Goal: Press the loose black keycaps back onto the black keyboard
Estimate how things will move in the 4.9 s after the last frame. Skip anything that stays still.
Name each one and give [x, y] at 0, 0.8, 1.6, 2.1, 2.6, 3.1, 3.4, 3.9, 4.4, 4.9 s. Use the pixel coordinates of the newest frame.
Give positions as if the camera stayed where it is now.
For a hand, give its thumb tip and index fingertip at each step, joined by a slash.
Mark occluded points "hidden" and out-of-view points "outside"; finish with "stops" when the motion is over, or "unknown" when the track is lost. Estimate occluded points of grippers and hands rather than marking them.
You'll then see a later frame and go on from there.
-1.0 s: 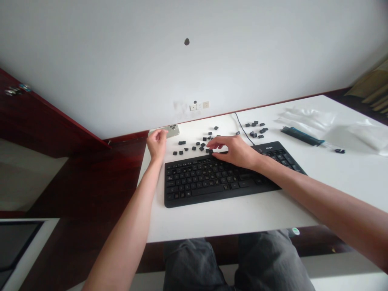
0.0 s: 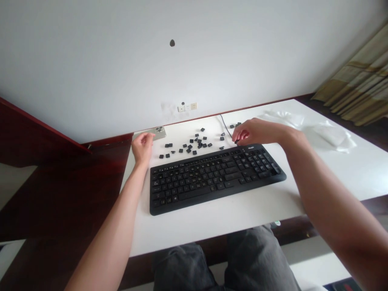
black keycap: [236, 141] [241, 152] [163, 199] [162, 205] stops
right hand: [239, 144]/[235, 143] [243, 157]/[238, 155] [173, 199]/[163, 198] [170, 203]/[163, 206] [168, 205]/[166, 209] stops

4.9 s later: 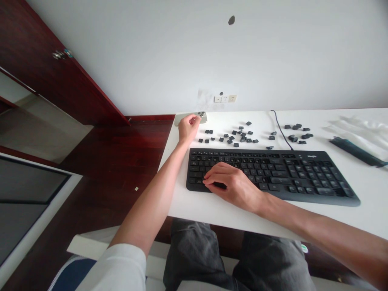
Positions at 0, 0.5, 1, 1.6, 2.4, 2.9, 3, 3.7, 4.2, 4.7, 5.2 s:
right hand: [208, 183]/[205, 188] [211, 186]/[204, 187] [211, 189]/[205, 191] [266, 135]/[252, 136] [315, 122]/[299, 116] [321, 120]/[310, 120] [319, 123]/[307, 122] [307, 128]/[300, 129] [306, 139]/[300, 135] [305, 137]/[302, 133] [304, 138]/[296, 134]

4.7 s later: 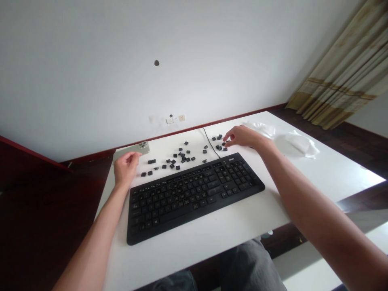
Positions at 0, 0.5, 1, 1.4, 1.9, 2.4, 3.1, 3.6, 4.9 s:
black keycap: hidden hidden [224, 145] [224, 145] [224, 145] [224, 143] [210, 146] [203, 155] [203, 156]
right hand: [226, 145]/[224, 143] [226, 146]/[221, 144] [227, 145]/[222, 143] [226, 145]/[223, 144] [226, 145]/[223, 144] [225, 145]/[223, 144] [213, 147]/[209, 147] [207, 156]/[201, 156] [204, 152]/[203, 153]

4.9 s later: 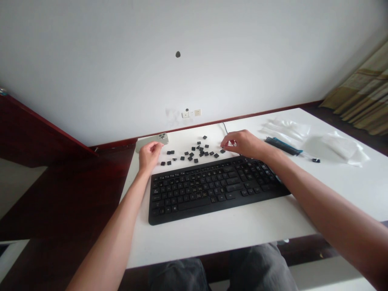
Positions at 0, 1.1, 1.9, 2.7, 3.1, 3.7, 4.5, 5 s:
black keycap: [190, 158] [187, 161] [170, 183] [169, 185] [169, 186] [168, 189] hidden hidden
black keycap: [163, 163] [163, 163] [163, 163] [163, 163] [163, 163] [160, 158] [180, 156] [183, 153]
left hand: [161, 144]/[164, 147] [161, 144]/[164, 147] [161, 144]/[164, 148] [161, 145]/[164, 149] [163, 160]/[161, 157] [165, 163]/[164, 159] [189, 161]/[191, 147] [179, 155]/[182, 157]
right hand: [224, 147]/[222, 148] [189, 162]/[185, 158] [171, 183]/[170, 187] [176, 189]/[176, 193] [177, 190]/[177, 194] [184, 165]/[178, 168] [179, 160]/[184, 156] [182, 158]/[183, 153]

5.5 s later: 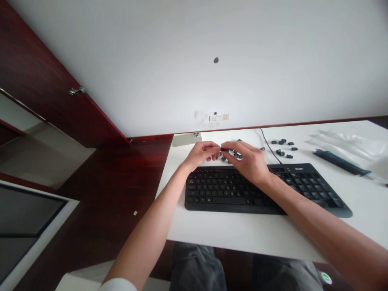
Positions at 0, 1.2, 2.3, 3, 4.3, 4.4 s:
black keycap: [222, 150] [194, 175] [196, 176] [194, 176] [192, 175] hidden
left hand: [222, 148]/[220, 152] [197, 140]/[197, 136] stops
right hand: [226, 152]/[221, 149] [199, 175]/[193, 175] [197, 176]/[195, 180] [199, 184]/[198, 184] [228, 158]/[223, 159] [228, 158]/[223, 159]

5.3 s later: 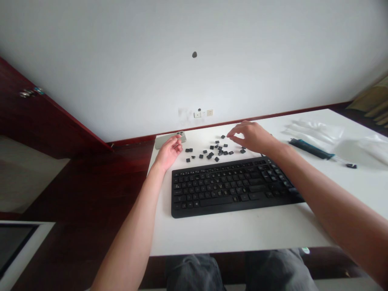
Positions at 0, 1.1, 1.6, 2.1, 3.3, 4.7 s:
black keycap: [210, 155] [210, 155] [210, 156] [214, 165] [214, 176] [213, 175]
right hand: [231, 136]/[227, 139] [221, 154]/[213, 147] [211, 156]/[207, 154] [217, 165]/[212, 162] [216, 177]/[213, 175] [216, 176]/[212, 175]

